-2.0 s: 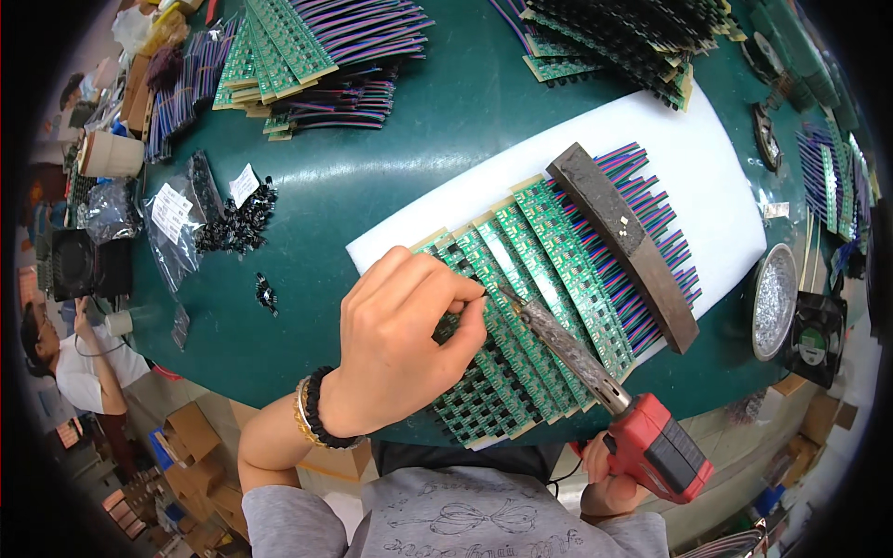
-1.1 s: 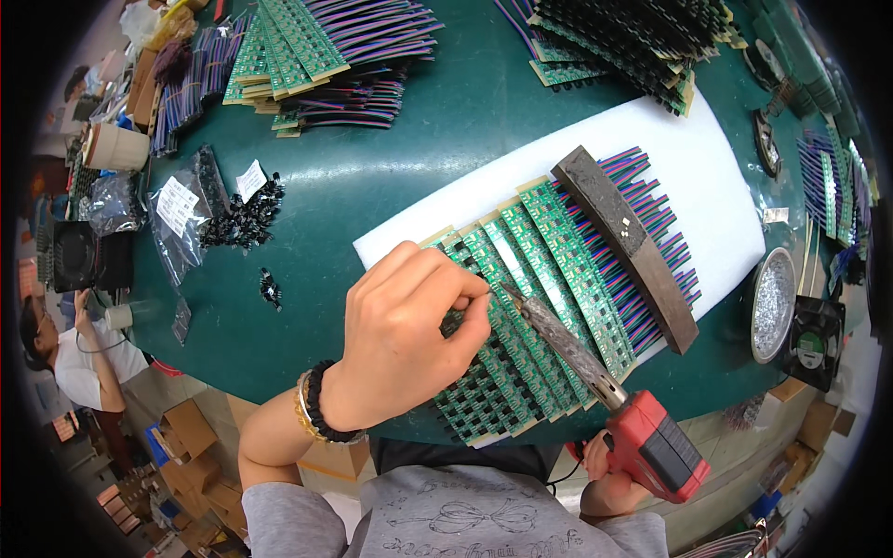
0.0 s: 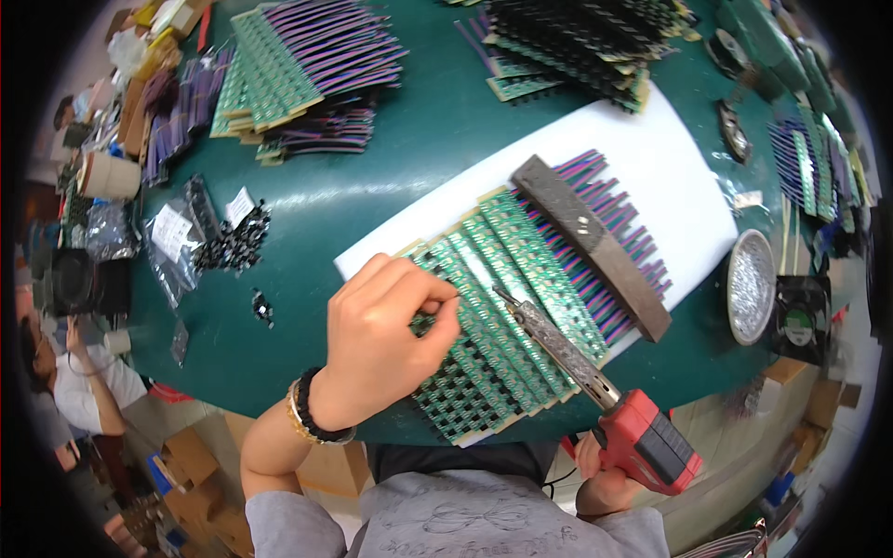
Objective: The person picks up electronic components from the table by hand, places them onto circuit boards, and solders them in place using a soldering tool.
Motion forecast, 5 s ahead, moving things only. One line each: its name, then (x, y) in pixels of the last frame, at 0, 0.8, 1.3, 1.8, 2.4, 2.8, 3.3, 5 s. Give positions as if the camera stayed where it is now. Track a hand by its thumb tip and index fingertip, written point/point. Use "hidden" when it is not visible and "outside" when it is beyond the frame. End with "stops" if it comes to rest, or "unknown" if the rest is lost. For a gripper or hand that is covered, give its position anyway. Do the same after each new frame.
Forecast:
red soldering gun: (632, 423) (766, 394) (751, 406) (740, 402) (716, 416) (646, 410) (653, 397) (634, 433)
left hand: (442, 303)/(439, 303) (336, 307)/(331, 300) (255, 291)/(253, 281) (261, 292)/(261, 280) (353, 376)/(353, 367) (538, 490)/(569, 467) (525, 479)/(543, 456) (456, 314)/(449, 321)
right hand: (616, 487)/(603, 421) (740, 413)/(753, 384) (722, 441)/(731, 379) (711, 435)/(717, 378) (655, 451)/(681, 395) (574, 455)/(602, 401) (558, 454)/(597, 399) (627, 498)/(603, 437)

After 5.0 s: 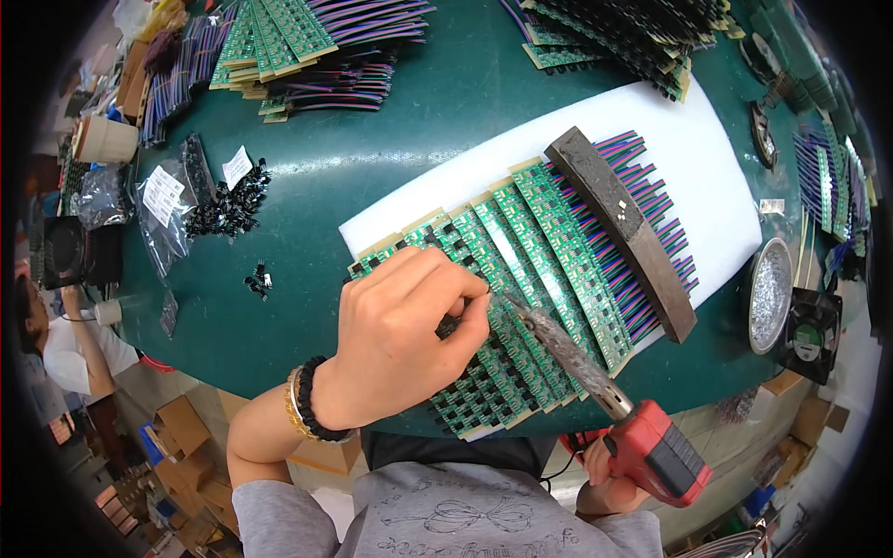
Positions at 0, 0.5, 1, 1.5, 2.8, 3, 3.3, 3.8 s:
red soldering gun: (643, 434) (641, 425) (668, 423) (711, 416) (650, 409) (647, 399) (634, 399) (680, 422)
left hand: (473, 296)/(466, 304) (469, 296)/(471, 294) (472, 294)/(471, 294) (464, 292)/(457, 290) (543, 464)/(560, 457) (534, 467)/(560, 453) (520, 467)/(546, 454) (473, 310)/(482, 305)
right hand: (631, 501)/(610, 435) (646, 484)/(611, 436) (648, 493)/(634, 416) (683, 471)/(669, 393) (561, 448)/(609, 400) (559, 452)/(604, 395) (555, 455)/(594, 398) (624, 479)/(642, 407)

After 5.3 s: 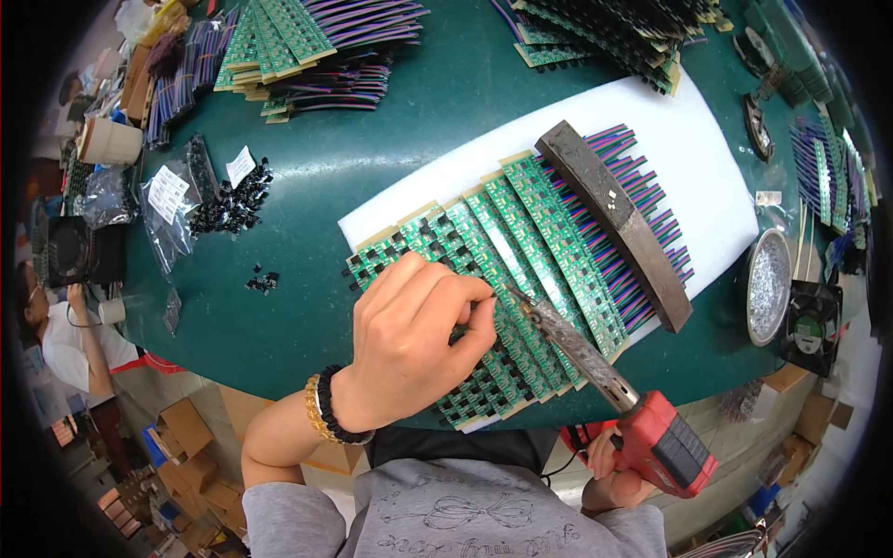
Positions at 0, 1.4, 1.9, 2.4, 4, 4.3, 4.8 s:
red soldering gun: (649, 423) (660, 409) (651, 411) (665, 397) (646, 439) (645, 444) (670, 442)
left hand: (475, 301)/(476, 304) (389, 392)/(391, 389) (522, 481)/(551, 456) (493, 370)/(510, 366) unknown
right hand: (658, 478)/(622, 427) (589, 466)/(620, 399) (556, 451)/(606, 403) (589, 450)/(624, 388) (660, 490)/(607, 471) (633, 499)/(620, 459) (649, 513)/(638, 428)

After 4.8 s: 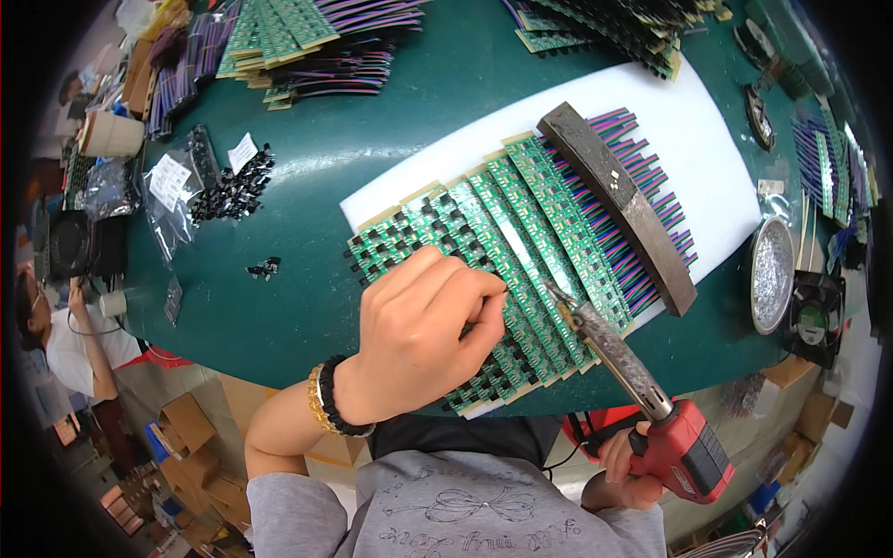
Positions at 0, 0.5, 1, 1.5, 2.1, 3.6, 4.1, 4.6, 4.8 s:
red soldering gun: (675, 431) (699, 404) (689, 400) (676, 393) (683, 386) (646, 440) (664, 429) (697, 397) (693, 408)
small black electronic component: hidden hidden hidden hidden (580, 450) (513, 303) hidden hidden hidden
left hand: (484, 294)/(484, 300) (307, 266)/(299, 252) (279, 252)/(278, 248) (499, 428)/(520, 418) (537, 465)/(571, 450) (491, 309)/(494, 310) (493, 308)/(493, 310) (271, 269)/(267, 255) (277, 269)/(276, 258)
right hand: (654, 503)/(643, 416) (677, 471)/(664, 390) (663, 470)/(654, 391) (597, 444)/(628, 379) (576, 444)/(624, 393) (645, 497)/(627, 432) (647, 491)/(636, 420) (670, 466)/(661, 380) (660, 474)/(657, 389)

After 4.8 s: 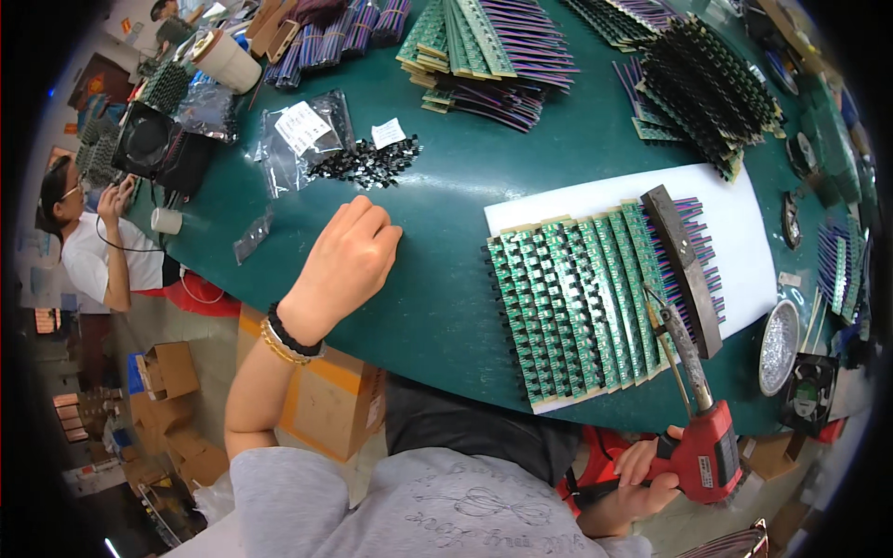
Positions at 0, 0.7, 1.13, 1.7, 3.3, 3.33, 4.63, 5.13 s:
red soldering gun: (707, 434) (696, 411) (695, 400) (700, 407) (662, 488) (662, 490) (710, 452) (717, 431)
small black electronic component: hidden hidden hidden (625, 445) (599, 335) (599, 335) hidden hidden
left hand: (383, 245)/(390, 234) (609, 458)/(631, 442) (597, 455)/(620, 443) (592, 458)/(622, 437) (581, 339)/(590, 336) (581, 339)/(590, 336) (589, 336)/(593, 332) (356, 241)/(364, 229)
right hand: (677, 485)/(679, 420) (609, 457)/(665, 402) (610, 458)/(659, 396) (612, 452)/(656, 405) (656, 525)/(636, 480) (663, 518)/(630, 481) (683, 503)/(684, 433) (689, 481)/(686, 419)

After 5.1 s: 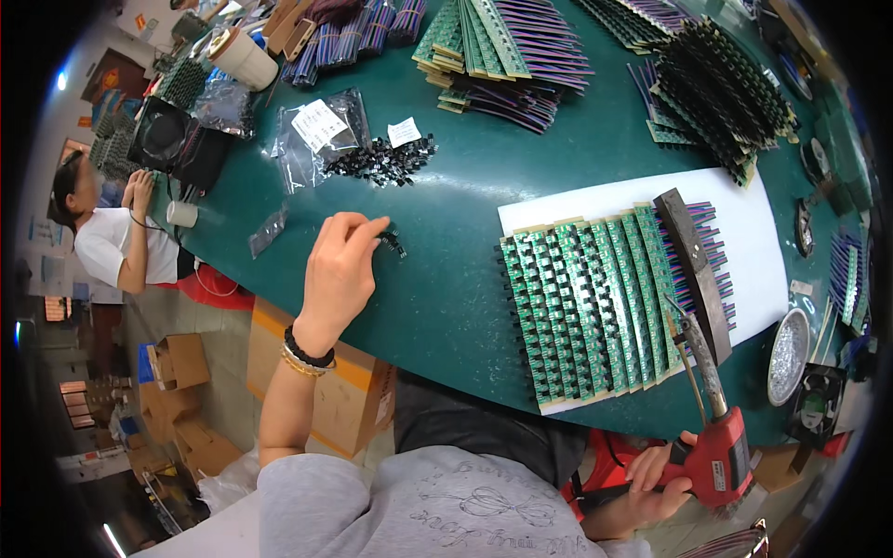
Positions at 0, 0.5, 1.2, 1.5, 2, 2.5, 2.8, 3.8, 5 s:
red soldering gun: (723, 439) (716, 444) (707, 428) (709, 431) (711, 461) (669, 503) (660, 493) (665, 499) (766, 464)
small black electronic component: hidden hidden hidden (633, 455) (611, 348) (609, 351) (610, 350) (612, 351) hidden
left hand: (370, 238)/(378, 226) (379, 248)/(390, 238) (612, 470)/(642, 461) (602, 466)/(629, 453) (594, 356)/(608, 347) (590, 355)/(601, 349) (592, 354)/(602, 350) (594, 354)/(601, 351) (393, 250)/(398, 239)
right hand: (692, 489)/(692, 426) (682, 493)/(685, 427) (624, 468)/(675, 419) (619, 466)/(672, 424) (653, 485)/(657, 453) (647, 557)/(649, 485) (635, 545)/(658, 483) (671, 523)/(630, 496) (740, 481)/(754, 448)

